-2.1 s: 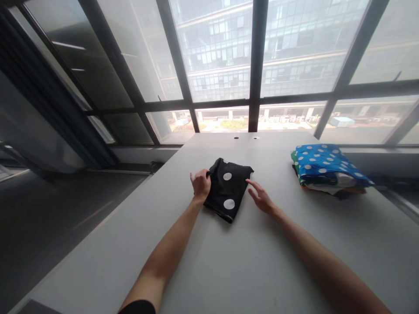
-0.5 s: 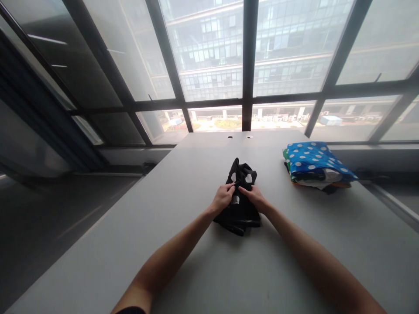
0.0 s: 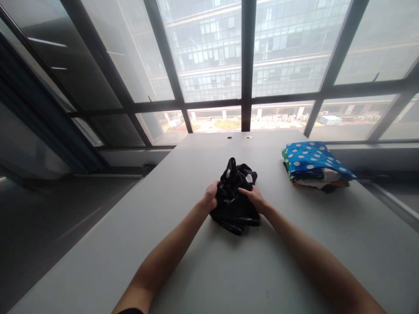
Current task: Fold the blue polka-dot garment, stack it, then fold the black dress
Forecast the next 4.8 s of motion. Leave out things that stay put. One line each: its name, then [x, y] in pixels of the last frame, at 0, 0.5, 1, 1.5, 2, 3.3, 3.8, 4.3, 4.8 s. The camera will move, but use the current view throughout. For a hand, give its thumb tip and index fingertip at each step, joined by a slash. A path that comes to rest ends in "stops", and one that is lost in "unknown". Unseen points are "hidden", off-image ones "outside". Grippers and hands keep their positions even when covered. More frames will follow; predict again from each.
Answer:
black dress with white polka dots: [236, 199] [240, 200] [230, 204] [232, 211] [232, 220] [229, 235] [220, 213] [219, 211] [228, 218]
right hand: [238, 188]/[239, 187] [239, 186]/[240, 186] [266, 185]/[265, 184] [277, 205]/[264, 195] [284, 230]/[256, 221] [261, 200]/[256, 202] [241, 165]/[246, 162] [265, 185]/[257, 185] [298, 207]/[290, 209]

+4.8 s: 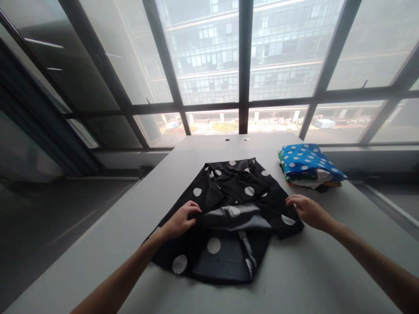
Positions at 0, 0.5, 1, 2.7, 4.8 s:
black dress with white polka dots: [226, 218] [222, 215] [224, 223] [229, 218] [235, 218]
left hand: [198, 219]/[202, 216] [227, 238]/[233, 230] [217, 207]/[223, 199] [205, 136]/[213, 139] [202, 207]/[207, 202]
right hand: [294, 206]/[286, 209] [250, 195]/[244, 178] unknown

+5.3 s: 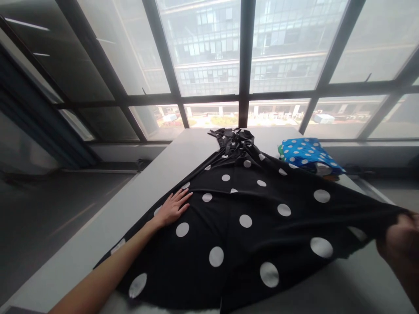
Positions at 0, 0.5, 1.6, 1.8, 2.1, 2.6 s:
black dress with white polka dots: [236, 218] [227, 226] [230, 224] [229, 222] [232, 230] [231, 233]
left hand: [189, 204]/[192, 194] [177, 201]/[180, 197] [222, 172]/[223, 166] [222, 177]/[222, 169] [222, 200]/[220, 188] [226, 177]/[224, 170]

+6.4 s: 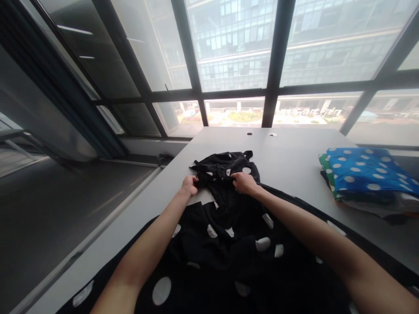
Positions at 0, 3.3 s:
black dress with white polka dots: [229, 249] [238, 286]

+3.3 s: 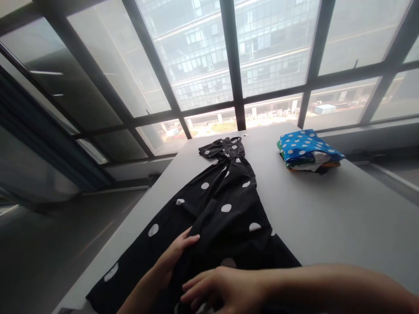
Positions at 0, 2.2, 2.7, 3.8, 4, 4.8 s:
black dress with white polka dots: [219, 222] [212, 211] [204, 207] [240, 205] [242, 203] [238, 207]
left hand: [196, 248]/[202, 228] [223, 162]/[222, 166] [210, 164]/[211, 162] [241, 162]/[238, 158] [237, 159]/[237, 155] [199, 216]/[196, 216]
right hand: outside/[177, 310] [214, 230]/[212, 216] [211, 231]/[209, 219] [257, 190]/[249, 181] [256, 176]/[249, 170] [301, 211]/[301, 211]

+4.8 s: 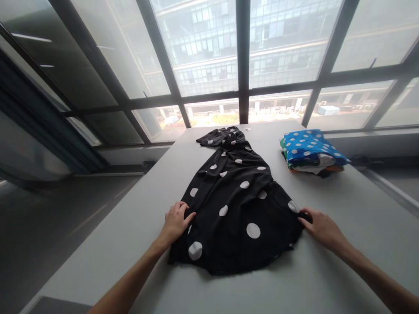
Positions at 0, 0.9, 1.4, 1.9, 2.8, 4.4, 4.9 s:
black dress with white polka dots: [234, 205] [240, 219] [261, 218] [273, 215] [261, 216] [264, 221] [286, 234]
left hand: [193, 211]/[190, 210] [200, 215]/[206, 204] [229, 260]/[237, 236] [237, 159]/[243, 157] [194, 183]/[191, 177] [146, 183]/[141, 185] [178, 127]/[171, 129]
right hand: [300, 215]/[300, 214] [295, 231]/[288, 214] [320, 232]/[308, 214] [273, 220]/[274, 203] [265, 212]/[258, 197] [336, 225]/[336, 208] [317, 195]/[311, 189]

